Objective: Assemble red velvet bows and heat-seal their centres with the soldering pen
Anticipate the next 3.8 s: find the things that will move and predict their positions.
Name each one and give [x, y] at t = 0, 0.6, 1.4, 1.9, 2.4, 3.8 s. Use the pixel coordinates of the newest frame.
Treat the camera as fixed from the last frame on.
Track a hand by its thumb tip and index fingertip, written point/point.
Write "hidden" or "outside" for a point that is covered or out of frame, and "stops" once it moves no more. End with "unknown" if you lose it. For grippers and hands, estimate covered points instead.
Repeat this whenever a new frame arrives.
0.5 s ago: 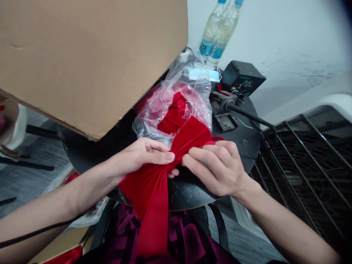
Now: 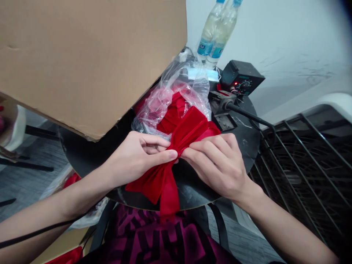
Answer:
red velvet bow: [176, 155] [170, 155] [172, 152] [168, 138] [171, 136] [178, 136]
left hand: [178, 162]/[174, 155] [171, 160]/[171, 158] [175, 156]/[174, 152] [169, 137]/[163, 128] [172, 135]/[166, 126] [181, 132]/[168, 107]
right hand: [186, 156]/[182, 153] [205, 162]/[201, 164] [183, 152]/[182, 150] [172, 151]/[169, 147] [176, 148]/[173, 150] [185, 138]/[185, 139]

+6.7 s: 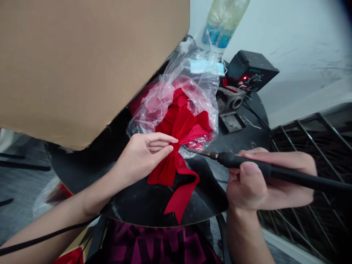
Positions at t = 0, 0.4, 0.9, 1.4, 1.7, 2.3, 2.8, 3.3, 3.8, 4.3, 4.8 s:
black soldering pen: hidden hidden hidden [240, 167] [238, 167] hidden hidden [233, 175] [231, 176] hidden [336, 123]
right hand: [244, 157]/[246, 155] [219, 157]/[224, 155] [208, 155]/[218, 154] [205, 154]/[214, 153] [205, 153]/[214, 152] [213, 155]/[221, 156] [207, 156]/[215, 157] [204, 155]/[212, 154] [201, 155]/[210, 154] [261, 153]/[261, 150] [295, 115]/[326, 119]

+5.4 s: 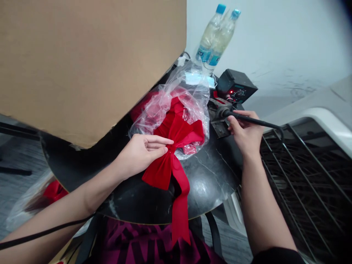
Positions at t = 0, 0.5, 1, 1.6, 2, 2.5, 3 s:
red velvet bow: [171, 148] [174, 150] [178, 155] [179, 160] [180, 163] [180, 162] [179, 158]
left hand: [171, 149]/[174, 143] [173, 150]/[176, 142] [176, 157]/[181, 148] [176, 161]/[173, 146] [178, 161]/[173, 143] [176, 160]/[169, 136] [174, 159]/[167, 133]
right hand: [229, 117]/[233, 113] [226, 119]/[227, 128] [200, 163]/[200, 157] [192, 165]/[189, 161] [193, 168]/[187, 165] [197, 166]/[189, 166] [188, 167]/[185, 171]

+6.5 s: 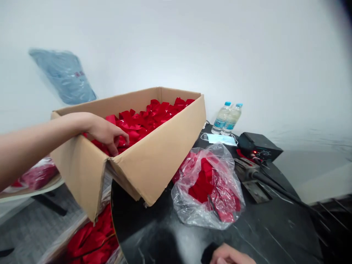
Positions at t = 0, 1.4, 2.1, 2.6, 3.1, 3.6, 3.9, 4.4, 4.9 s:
short red velvet strip: hidden hidden [216, 179] [226, 198] [219, 204] [225, 201] [221, 200] [221, 201] [223, 204]

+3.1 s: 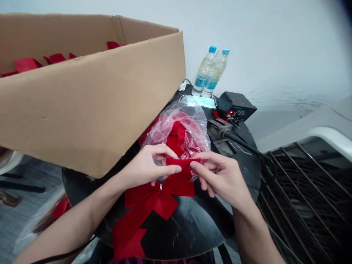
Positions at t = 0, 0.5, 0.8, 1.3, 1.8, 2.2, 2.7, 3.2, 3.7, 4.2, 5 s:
red velvet bow: [161, 188] [161, 188] [161, 188] [161, 188] [161, 188] [161, 188] [161, 188] [157, 197] [162, 191] [161, 198] [176, 188]
short red velvet strip: [183, 164] [188, 161] [183, 160] [184, 162] [186, 164] [185, 166] [182, 168] [180, 189] [180, 223] [220, 223] [225, 196]
left hand: [184, 170]/[178, 164] [181, 174]/[179, 161] [182, 170]/[182, 151] [184, 167]/[183, 154] [184, 169]/[183, 153] [184, 171]/[184, 155] [181, 167]/[183, 160] [169, 186]/[168, 188] [167, 197]/[160, 188] [169, 221]/[170, 195] [181, 177]/[178, 184]
right hand: [190, 165]/[189, 161] [193, 169]/[196, 163] [191, 166]/[196, 160] [187, 165]/[187, 156] [185, 171]/[185, 157] [186, 169]/[184, 164] [182, 170]/[181, 172] [179, 193]/[182, 198] [173, 220]/[172, 226] [210, 228]/[215, 235] [219, 201]/[217, 204]

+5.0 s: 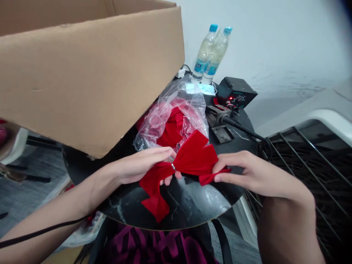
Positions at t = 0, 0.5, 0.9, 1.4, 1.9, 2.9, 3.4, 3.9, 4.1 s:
red velvet bow: [174, 168] [174, 155] [175, 155] [174, 153] [173, 151] [173, 152] [172, 152] [173, 154] [174, 161]
short red velvet strip: [220, 172] [177, 158] [175, 154] [174, 153] [174, 150] [174, 151] [174, 150] [176, 155] [177, 162]
left hand: [179, 156]/[175, 164] [177, 149]/[172, 152] [177, 153]/[169, 157] [172, 146]/[166, 152] [172, 144]/[168, 149] [172, 146]/[168, 145] [171, 148]/[168, 145] [174, 150]/[168, 145] [176, 156]/[170, 151]
right hand: [214, 176]/[213, 180] [179, 164]/[178, 167] [175, 158]/[175, 164] [177, 157]/[176, 162] [178, 158]/[177, 160] [177, 155]/[177, 161] [176, 156]/[178, 162] [180, 159]/[184, 166] [180, 161]/[187, 166]

